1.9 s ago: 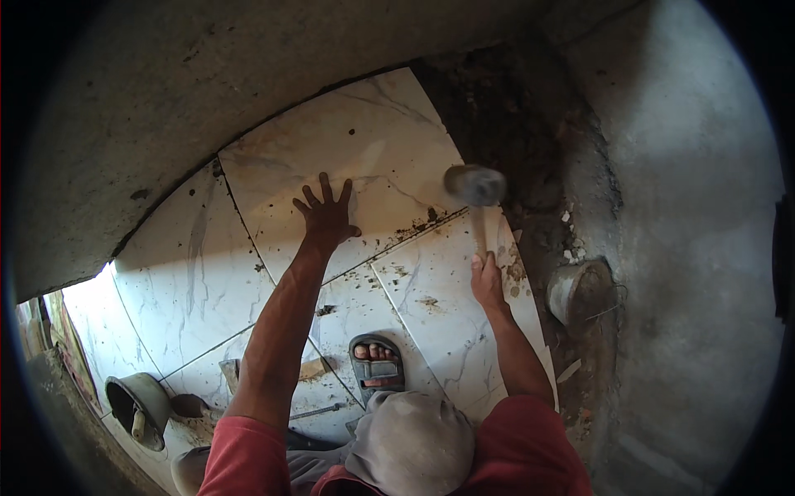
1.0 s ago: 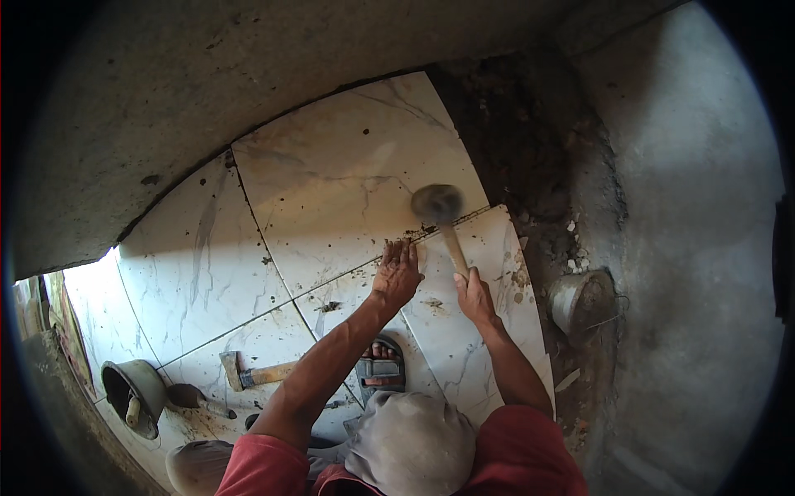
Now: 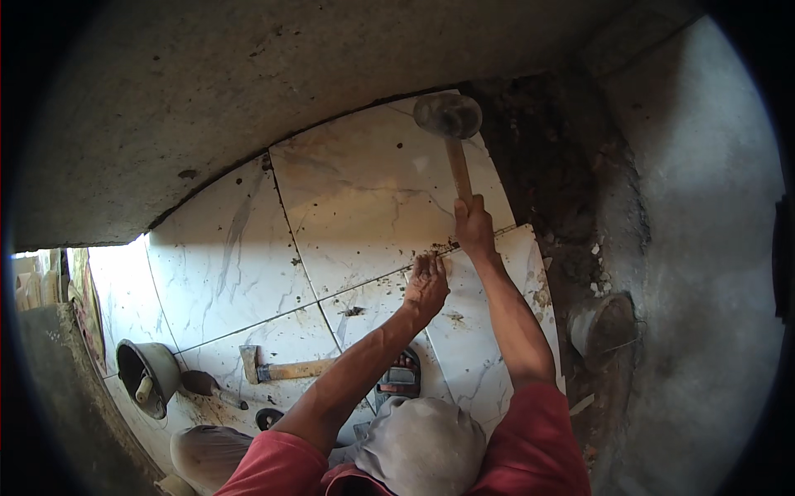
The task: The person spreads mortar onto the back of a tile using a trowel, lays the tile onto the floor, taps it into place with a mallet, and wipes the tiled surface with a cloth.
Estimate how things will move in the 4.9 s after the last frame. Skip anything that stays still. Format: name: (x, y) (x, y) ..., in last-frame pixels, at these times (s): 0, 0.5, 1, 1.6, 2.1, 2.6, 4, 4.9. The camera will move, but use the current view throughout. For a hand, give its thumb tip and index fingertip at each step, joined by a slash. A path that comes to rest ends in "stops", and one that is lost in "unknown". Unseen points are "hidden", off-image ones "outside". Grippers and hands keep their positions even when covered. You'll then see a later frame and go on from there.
rubber mallet with wooden handle: (453, 141) (471, 183) (475, 216) (460, 135) (461, 161) (474, 230) (481, 141) (513, 214)
right hand: (456, 203)/(467, 206) (475, 249)/(484, 249) (482, 271)/(493, 272) (468, 198)/(477, 206) (475, 214)/(485, 219) (483, 280)/(494, 279) (481, 197)/(489, 204) (491, 278)/(493, 282)

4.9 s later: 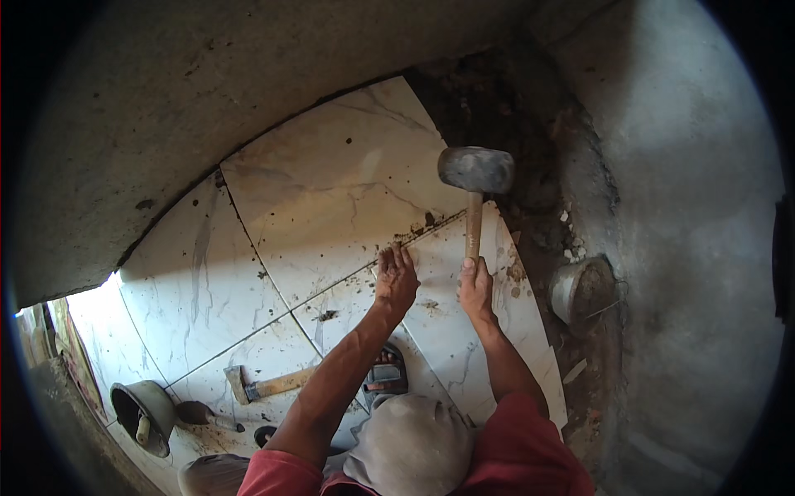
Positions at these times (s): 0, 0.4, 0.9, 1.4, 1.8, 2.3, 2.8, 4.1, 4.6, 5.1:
rubber mallet with wooden handle: (476, 195) (454, 217) (434, 235) (402, 248) (381, 249) (383, 277) (406, 258) (472, 209) (453, 174) (364, 147)
right hand: (462, 262)/(465, 266) (457, 270)/(467, 271) (427, 295)/(438, 291) (413, 304)/(424, 300) (393, 318)/(405, 309) (395, 325)/(410, 322) (400, 319)/(411, 311) (453, 269)/(456, 271) (437, 242)/(445, 247) (374, 216)/(387, 218)

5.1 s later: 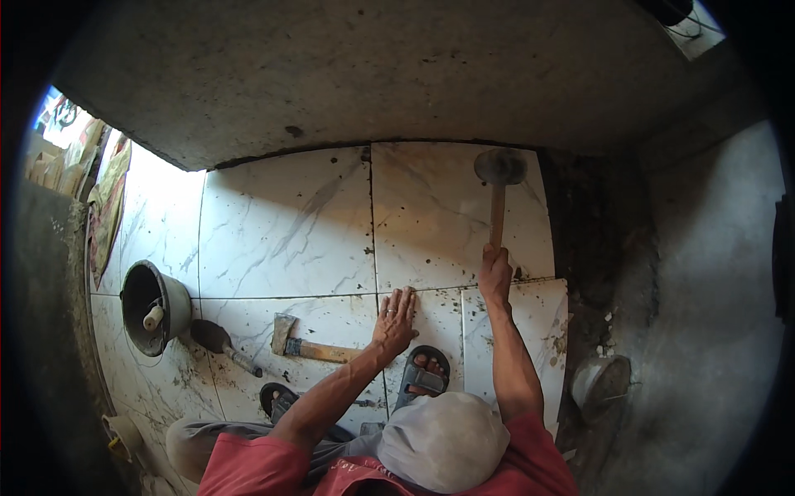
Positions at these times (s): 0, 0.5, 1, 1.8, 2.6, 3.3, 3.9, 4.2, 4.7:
rubber mallet with wooden handle: (499, 190) (457, 171) (508, 175) (527, 221) (517, 188) (562, 210) (566, 172) (534, 176) (549, 200)
right hand: (484, 247)/(490, 254) (455, 229)/(464, 237) (495, 227)/(500, 237) (521, 267)/(523, 274) (507, 236)/(508, 243) (530, 257)/(529, 265) (535, 213)/(534, 224) (521, 211)/(525, 221) (536, 238)/(532, 251)

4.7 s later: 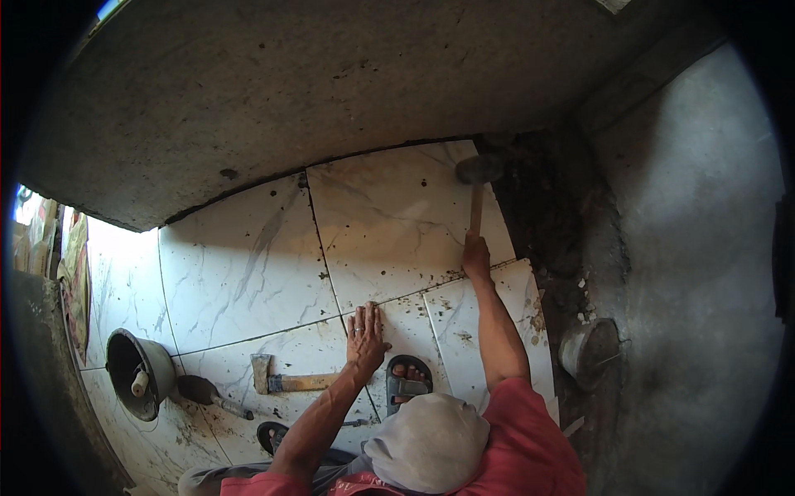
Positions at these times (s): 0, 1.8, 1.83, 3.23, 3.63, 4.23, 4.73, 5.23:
rubber mallet with wooden handle: (478, 188) (416, 173) (407, 177) (404, 181) (396, 180) (394, 191) (396, 166) (374, 181)
right hand: (473, 228)/(473, 241) (403, 231)/(408, 238) (402, 230)/(407, 238) (402, 227)/(397, 239) (390, 234)/(386, 247) (392, 239)/(392, 248) (383, 231)/(381, 243) (379, 237)/(380, 248)

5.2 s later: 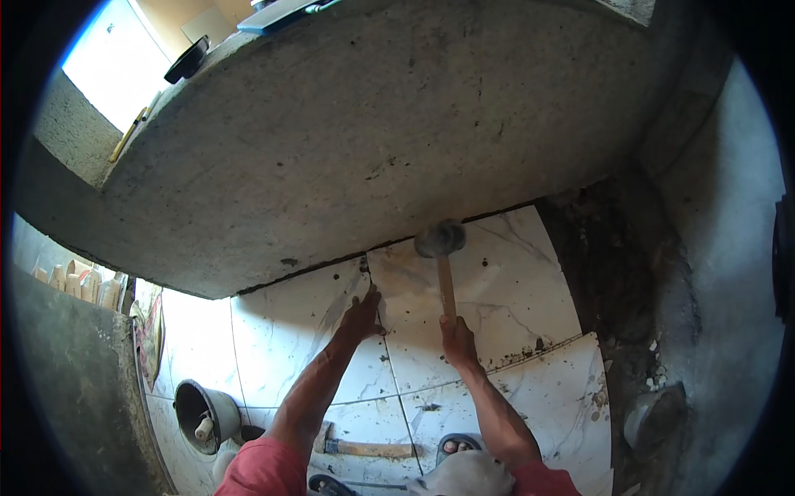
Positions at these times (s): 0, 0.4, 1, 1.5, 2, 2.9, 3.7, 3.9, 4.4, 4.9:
rubber mallet with wooden handle: (443, 259) (437, 251) (446, 251) (447, 256) (500, 253) (536, 242) (567, 270) (559, 263) (493, 291) (474, 314)
left hand: (384, 333)/(380, 289) (376, 313)/(372, 272) stops
right hand: (447, 320)/(451, 328) (437, 318)/(443, 327) (447, 316)/(453, 324) (453, 315)/(456, 324) (497, 300)/(496, 310) (529, 289)/(526, 298) (534, 323)/(529, 329) (535, 327)/(531, 335) (496, 342)/(499, 347) (467, 359)/(474, 360)

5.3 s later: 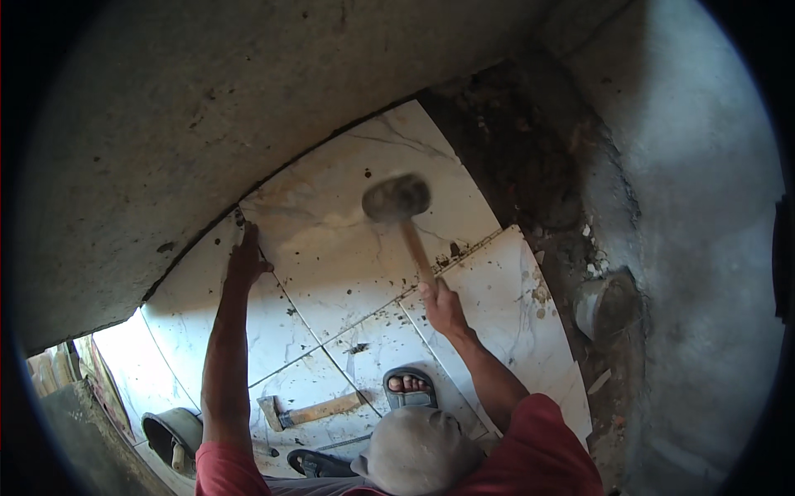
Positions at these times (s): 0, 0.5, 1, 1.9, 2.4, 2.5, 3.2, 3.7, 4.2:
rubber mallet with wooden handle: (406, 222) (471, 217) (457, 242) (453, 282) (482, 243) (495, 256) (453, 270) (411, 295) (406, 323)
right hand: (425, 287)/(434, 289) (459, 277)/(464, 278) (440, 302)/(443, 303) (439, 325)/(446, 322) (471, 306)/(472, 310) (473, 302)/(474, 305) (459, 323)/(466, 326) (427, 341)/(435, 341) (412, 355)/(422, 350)

